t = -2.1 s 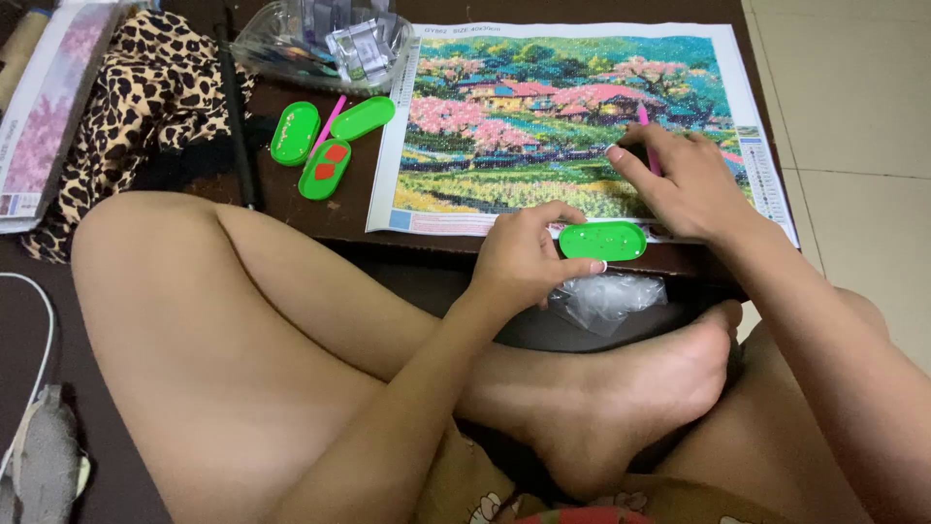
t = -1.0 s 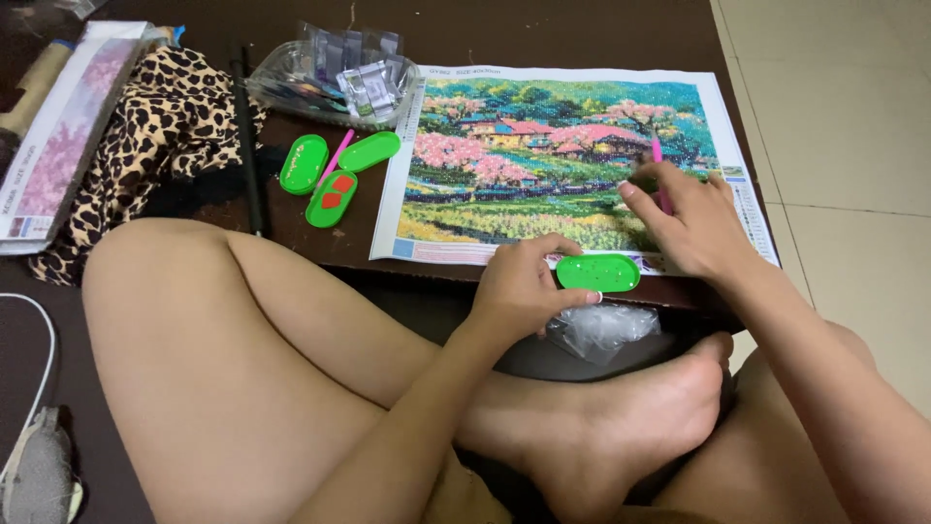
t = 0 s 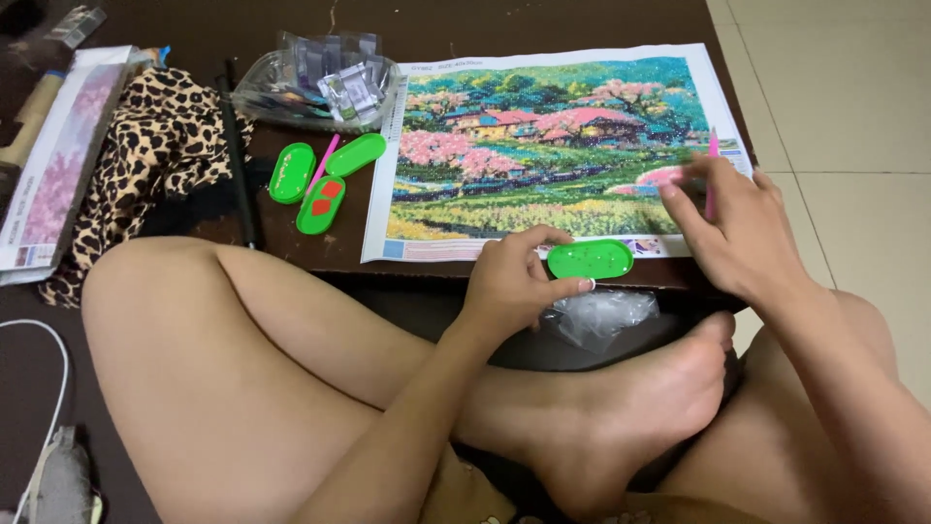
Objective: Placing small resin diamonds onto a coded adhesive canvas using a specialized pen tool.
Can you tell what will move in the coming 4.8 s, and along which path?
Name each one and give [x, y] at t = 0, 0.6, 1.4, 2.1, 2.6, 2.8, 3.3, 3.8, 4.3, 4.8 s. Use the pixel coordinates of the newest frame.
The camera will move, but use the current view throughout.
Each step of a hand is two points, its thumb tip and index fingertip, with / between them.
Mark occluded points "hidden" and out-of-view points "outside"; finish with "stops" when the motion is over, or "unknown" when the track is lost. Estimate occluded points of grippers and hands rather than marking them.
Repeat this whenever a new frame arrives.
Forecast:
pink diamond painting pen: [713, 172] [678, 190] [656, 241] [653, 248] [656, 247] [656, 248] [664, 247] [646, 250] [638, 250] [629, 251]
right hand: [664, 185]/[678, 176] [630, 226]/[640, 169] [647, 222]/[639, 231] [648, 222]/[645, 246] [652, 221]/[647, 245] [655, 221]/[647, 244] [666, 219]/[648, 241] [636, 226]/[630, 243] [631, 229]/[626, 244] [613, 236]/[614, 249]

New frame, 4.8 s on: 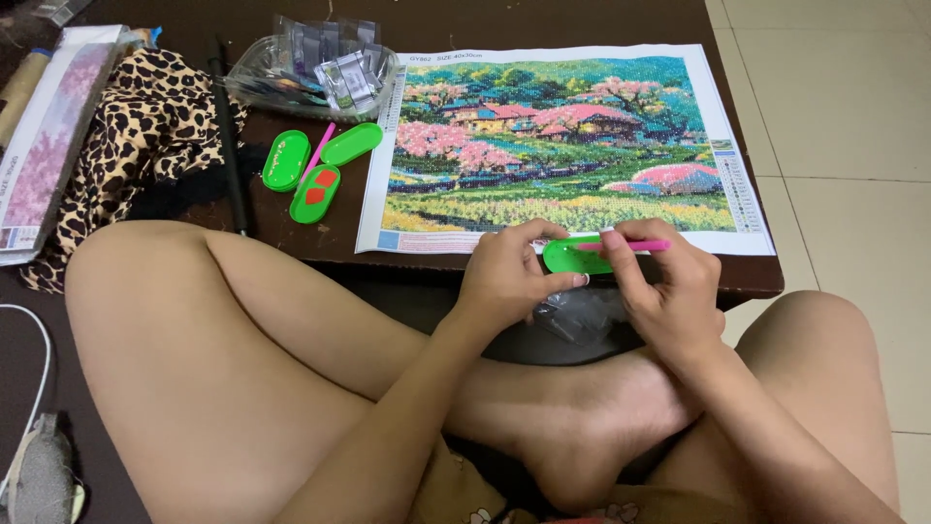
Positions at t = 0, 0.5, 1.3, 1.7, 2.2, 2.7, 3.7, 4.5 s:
pink diamond painting pen: [623, 246] [652, 250] [627, 258] [633, 256] [636, 254] [636, 255] [644, 250] [655, 187]
right hand: [606, 231]/[608, 243] [647, 223]/[635, 252] [611, 236]/[607, 255] [619, 232]/[612, 255] [627, 230]/[615, 253] [629, 230]/[621, 252] [639, 224]/[625, 247] [655, 164]/[644, 183]

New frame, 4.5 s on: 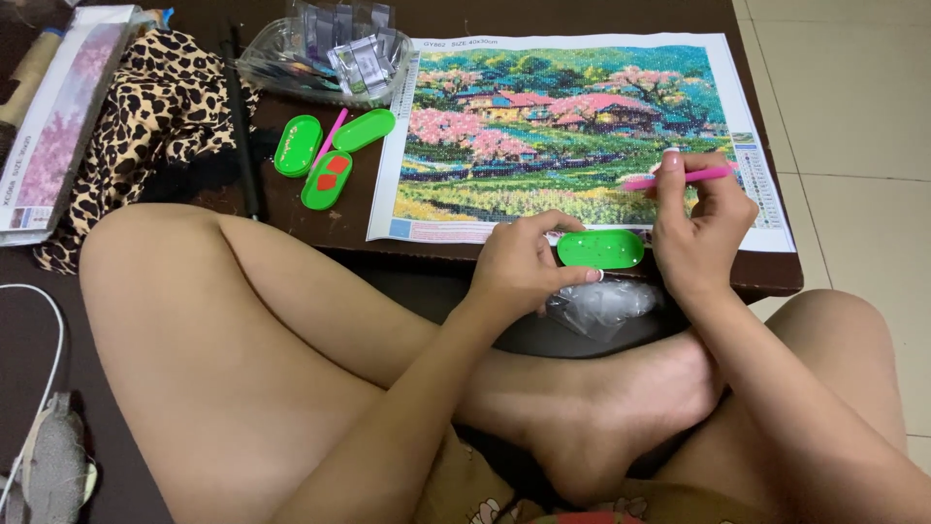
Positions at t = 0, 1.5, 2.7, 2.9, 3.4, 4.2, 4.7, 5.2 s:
pink diamond painting pen: [675, 179] [675, 187] [680, 186] [681, 186] [693, 182] [669, 181] [660, 182] [656, 182]
right hand: [675, 155]/[663, 175] [675, 159]/[660, 178] [683, 159]/[668, 178] [681, 158]/[666, 178] [697, 161]/[686, 174] [665, 163]/[660, 179] [658, 163]/[651, 180] [655, 162]/[646, 178]

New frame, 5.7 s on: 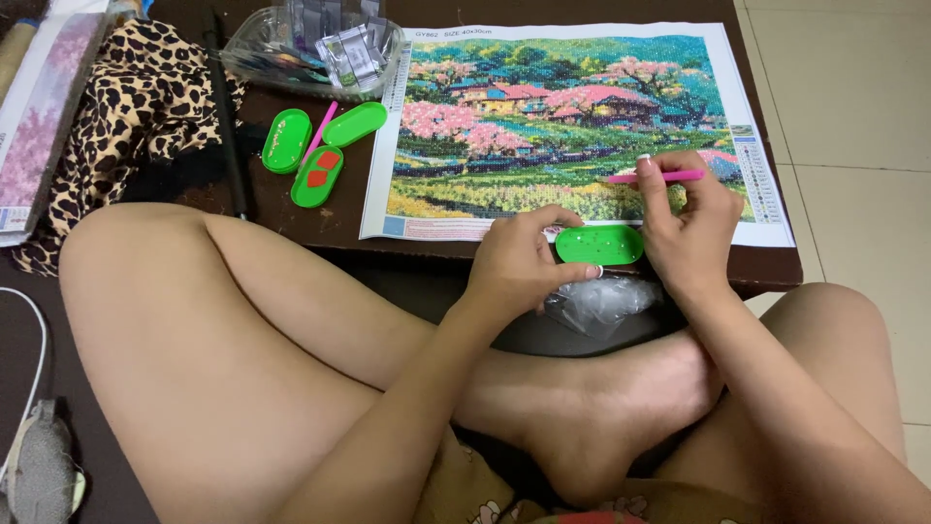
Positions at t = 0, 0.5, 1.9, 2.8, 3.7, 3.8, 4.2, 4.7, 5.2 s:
pink diamond painting pen: [655, 178] [653, 177] [658, 176] [662, 173] [660, 176] [640, 183] [625, 192] [629, 192] [642, 186]
right hand: [649, 160]/[640, 171] [650, 160]/[641, 174] [657, 158]/[646, 171] [661, 153]/[651, 169] [642, 158]/[625, 153] [626, 172]/[618, 175] [608, 180]/[610, 189] [614, 178]/[609, 189] [628, 172]/[611, 185]

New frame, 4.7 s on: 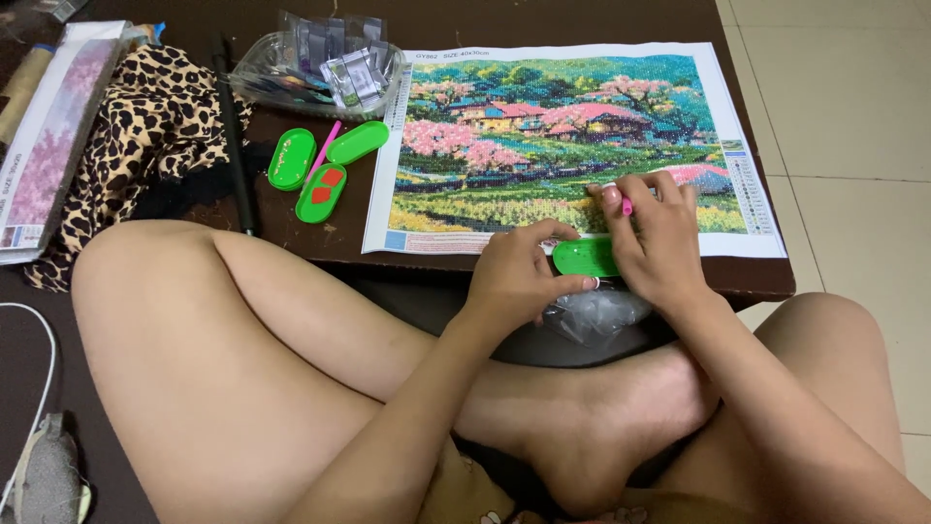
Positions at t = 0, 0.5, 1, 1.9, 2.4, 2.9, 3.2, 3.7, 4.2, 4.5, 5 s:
pink diamond painting pen: [624, 205] [636, 200] [697, 225] [677, 232] [676, 240] [635, 244] [626, 243] [622, 243] [621, 244] [661, 236] [669, 235]
right hand: [609, 192]/[604, 203] [622, 186]/[606, 199] [677, 205]/[649, 208] [684, 207]/[657, 230] [682, 212]/[655, 237] [626, 228]/[613, 247] [616, 229]/[606, 243] [613, 230]/[603, 245] [611, 229]/[603, 245] [665, 214]/[641, 243] [670, 210]/[643, 235]

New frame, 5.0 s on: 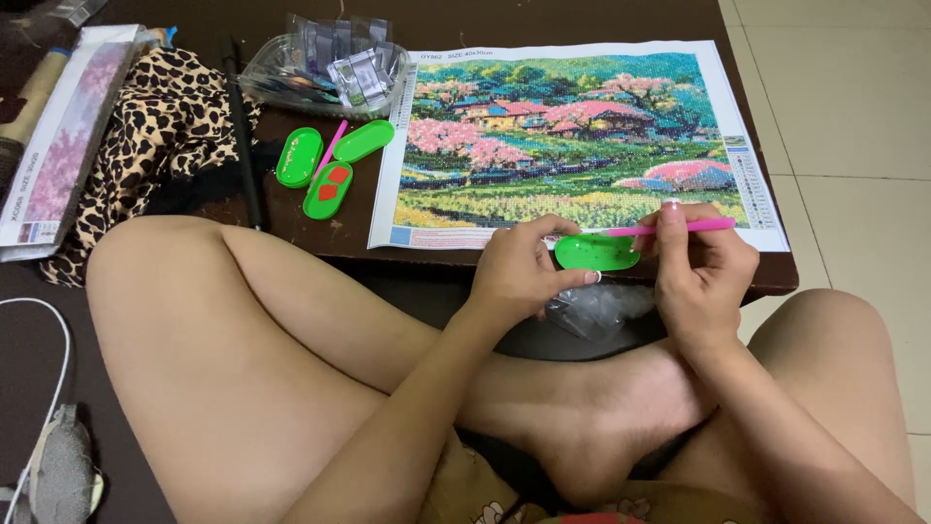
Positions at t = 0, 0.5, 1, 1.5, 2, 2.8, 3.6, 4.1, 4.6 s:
pink diamond painting pen: [669, 227] [670, 227] [673, 225] [675, 224] [677, 224] [680, 223] [681, 167] [660, 167] [649, 171]
right hand: [670, 202]/[643, 227] [673, 201]/[646, 226] [676, 200]/[653, 233] [678, 201]/[659, 233] [680, 201]/[660, 230] [683, 200]/[658, 224] [674, 145]/[660, 167] [654, 146]/[639, 167] [646, 152]/[631, 172]

